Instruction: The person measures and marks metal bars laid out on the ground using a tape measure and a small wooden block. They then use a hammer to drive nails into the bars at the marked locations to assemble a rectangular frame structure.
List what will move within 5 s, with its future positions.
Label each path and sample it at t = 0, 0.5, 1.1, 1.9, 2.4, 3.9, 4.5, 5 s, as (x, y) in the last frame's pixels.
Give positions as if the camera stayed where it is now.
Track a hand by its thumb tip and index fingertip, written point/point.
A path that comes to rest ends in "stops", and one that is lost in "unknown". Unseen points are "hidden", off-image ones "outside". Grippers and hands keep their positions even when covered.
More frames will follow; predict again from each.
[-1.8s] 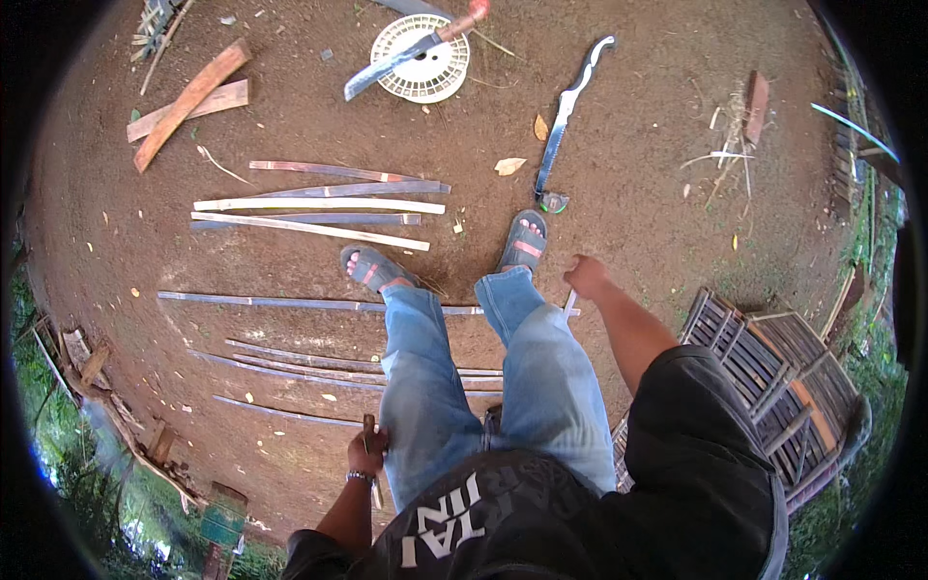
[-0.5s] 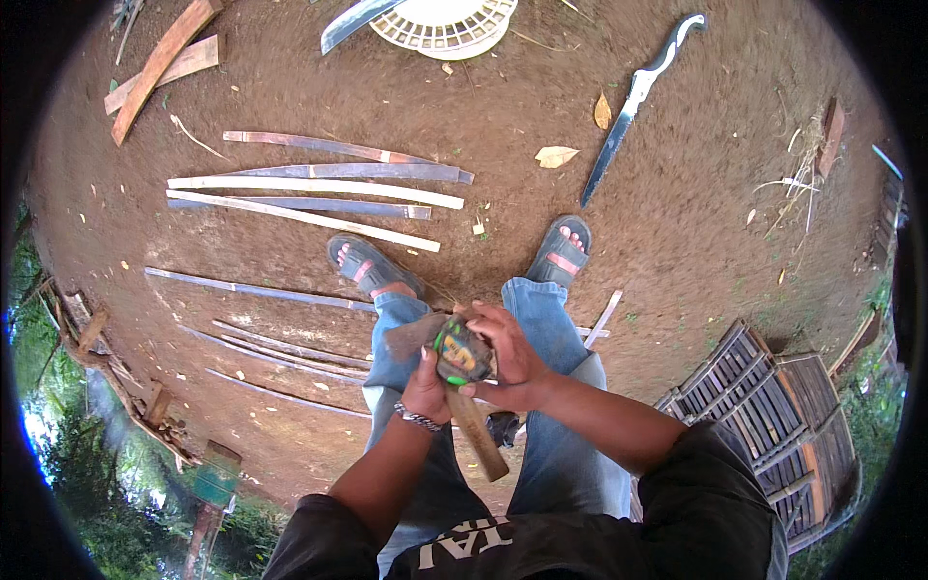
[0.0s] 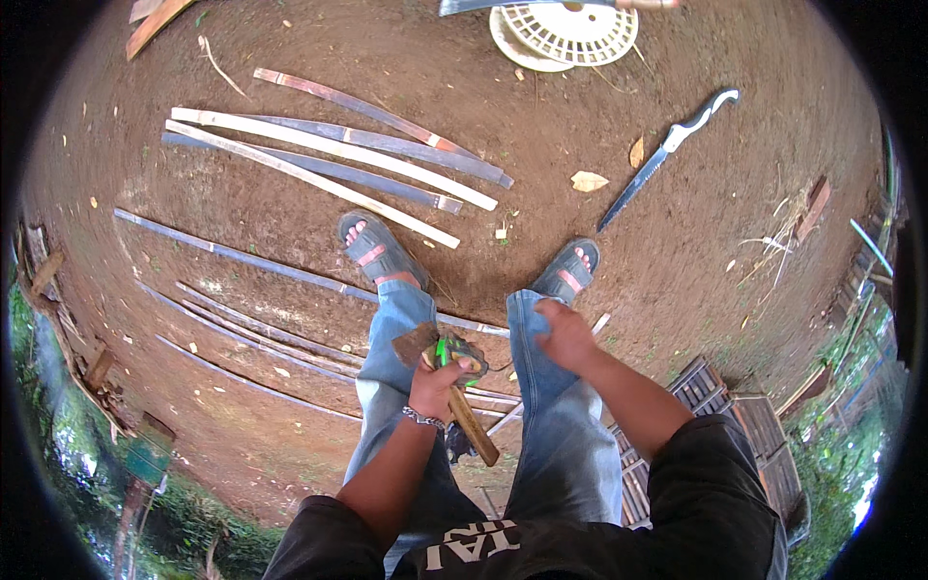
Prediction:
wooden-handled hammer: (455, 399) (455, 396) (458, 394) (468, 396) (470, 399) (482, 399) (498, 398) (485, 354)
green tape measure: (458, 357) (484, 358) (489, 357) (491, 361) (490, 363) (492, 368) (514, 343) (504, 287)
white-handled pruning saw: (663, 151) (663, 151) (663, 151) (663, 151) (663, 151) (664, 153) (586, 137) (545, 80)
left hand: (465, 360)/(458, 345) (499, 373)/(486, 369) (504, 369)/(489, 370) (513, 375)/(499, 369) (513, 378)/(499, 370) (516, 375)/(502, 367) (534, 355)/(504, 335) (487, 304)/(474, 292)
right hand: (539, 341)/(537, 311) (555, 284)/(563, 284) (540, 291)/(540, 277) (539, 299)/(540, 282) (555, 298)/(557, 281) (667, 135)/(682, 122) (603, 125)/(627, 125) (493, 211)/(493, 169)

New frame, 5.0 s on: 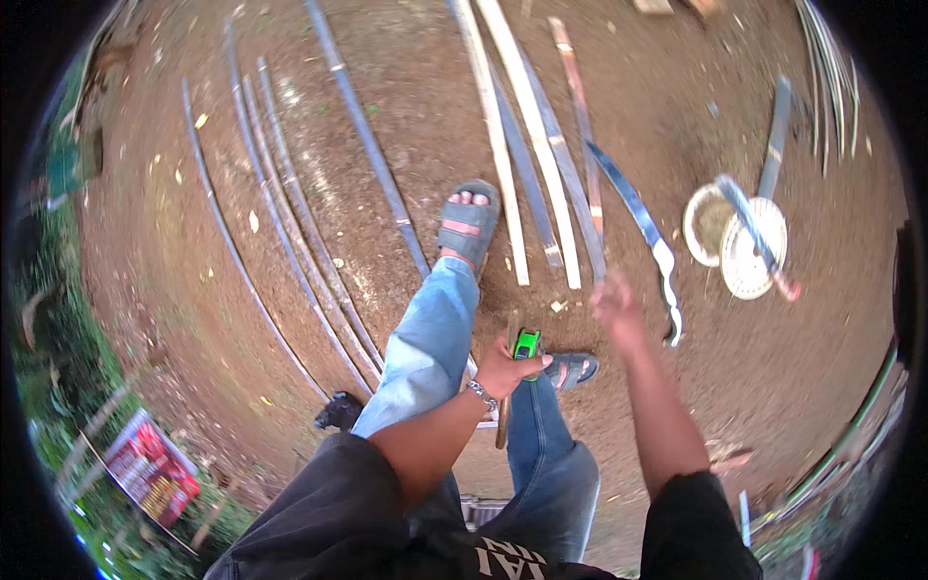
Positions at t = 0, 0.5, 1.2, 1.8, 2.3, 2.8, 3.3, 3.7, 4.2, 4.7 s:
wooden-handled hammer: (506, 389) (546, 433) (444, 547) (378, 425) (391, 424) (350, 442) (293, 401) (220, 313) (158, 181) (180, 157)
green tape measure: (526, 345) (591, 400) outside (367, 417) (355, 364) (343, 365) (349, 338) (389, 297) (281, 268) (179, 231)
black plastic bag: (339, 412) (339, 412) (339, 412) (339, 412) (339, 412) (328, 421) (267, 366) (213, 259) (167, 133) (190, 106)
left hand: (545, 357)/(533, 338) (564, 382)/(572, 350) (394, 551)/(436, 511) (351, 418)/(359, 417) (367, 424)/(378, 420) (335, 451)/(339, 445) (268, 392)/(278, 391) (195, 294)/(206, 292) (145, 161)/(151, 158) (170, 138)/(176, 136)
right hand: (594, 299)/(610, 271) (563, 455)/(585, 355) outside/(446, 570) (366, 439)/(370, 395) (353, 389)/(365, 350) (345, 393)/(353, 355) (332, 362)/(351, 303) (360, 324)/(405, 247) (267, 285)/(294, 242) (166, 247)/(191, 222)

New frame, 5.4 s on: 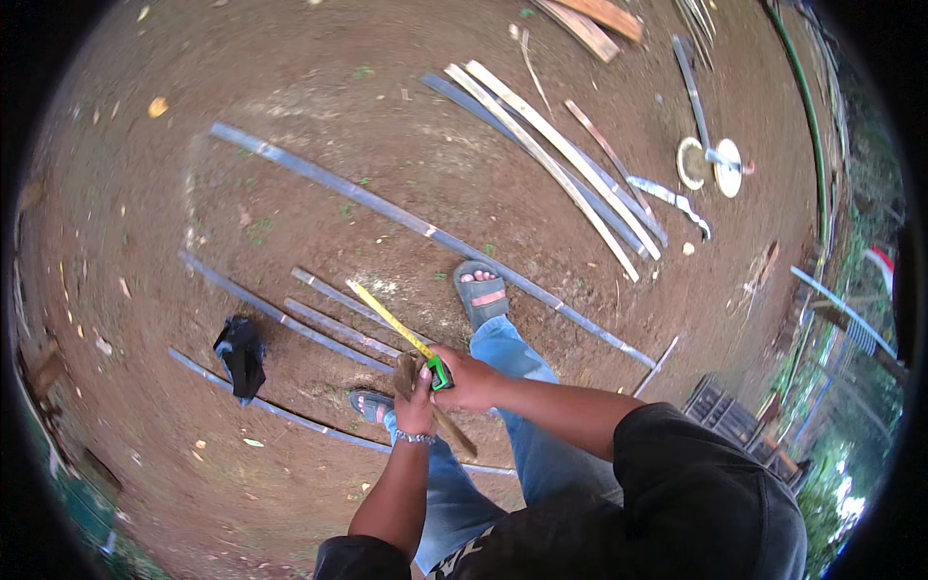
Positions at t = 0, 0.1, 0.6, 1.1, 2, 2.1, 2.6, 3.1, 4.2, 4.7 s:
wooden-handled hammer: (436, 413) (452, 395) (473, 367) (482, 368) (426, 395) (428, 392) (431, 404) (478, 434) (717, 419) hidden
green tape measure: (438, 373) (457, 352) (491, 319) (486, 318) (436, 359) (439, 354) (442, 362) (479, 372) (679, 404) (620, 464)
short blue-grey slat: (548, 157) (548, 157) (548, 157) (548, 157) (548, 157) (549, 167) (548, 160) (477, 203) (347, 355) (347, 355)
left hand: (422, 370)/(420, 358) (437, 349)/(439, 345) (472, 304)/(467, 313) (487, 314)/(487, 319) (447, 365)/(438, 363) (450, 359)/(440, 357) (455, 369)/(443, 370) (494, 379)/(480, 376) (681, 402)/(680, 400) (630, 467)/(616, 466)
right hand: (434, 399)/(430, 349) (452, 378)/(453, 329) (488, 322)/(501, 306) (482, 328)/(491, 298) (584, 195)/(583, 184) (586, 196)/(585, 187) (598, 201)/(597, 191) (620, 258)/(619, 238) (568, 227)/(512, 209) outside

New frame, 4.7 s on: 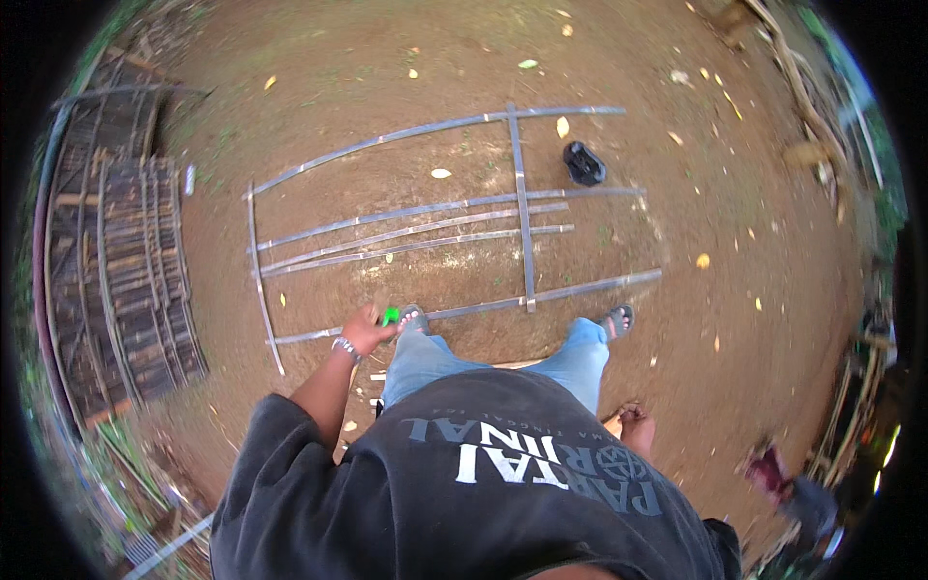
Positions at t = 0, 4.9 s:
left hand: (398, 327)/(374, 308) (712, 410)/(703, 402)

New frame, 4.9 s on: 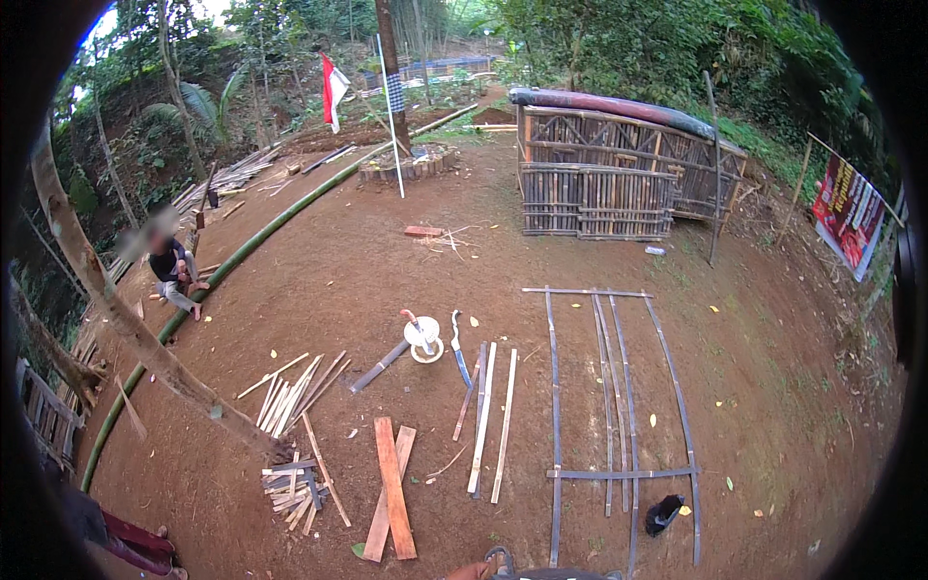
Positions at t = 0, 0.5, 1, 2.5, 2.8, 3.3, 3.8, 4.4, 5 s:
wooden-handled hammer: hidden hidden (534, 559) (550, 429) (590, 496) (590, 427) (592, 438) (547, 499) (544, 500)
green tape measure: hidden hidden (654, 572) (635, 541) (607, 512) (622, 549) (622, 547) (592, 482) (575, 476)
left hand: (502, 568)/(505, 563) outside (560, 553)/(551, 555) (551, 405)/(549, 404) (601, 480)/(598, 478) (599, 399)/(592, 391) (596, 404)/(593, 408) (548, 469)/(548, 476) (548, 470)/(548, 476)

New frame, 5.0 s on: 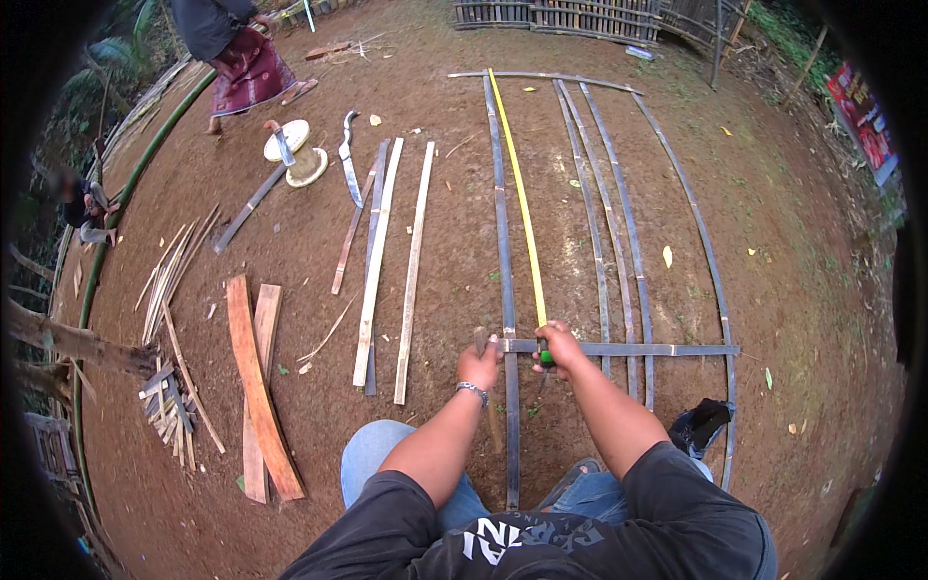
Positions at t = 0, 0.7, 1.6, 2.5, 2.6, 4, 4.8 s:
green tape measure: (545, 352) (543, 354) (522, 385) (516, 400) (518, 399) (522, 385) (525, 384)
right hand: (538, 332)/(542, 325) (536, 334)/(538, 330) (513, 369)/(520, 361) (508, 383)/(514, 376) (509, 383)/(515, 375) (515, 364)/(517, 361) (519, 364)/(521, 361)

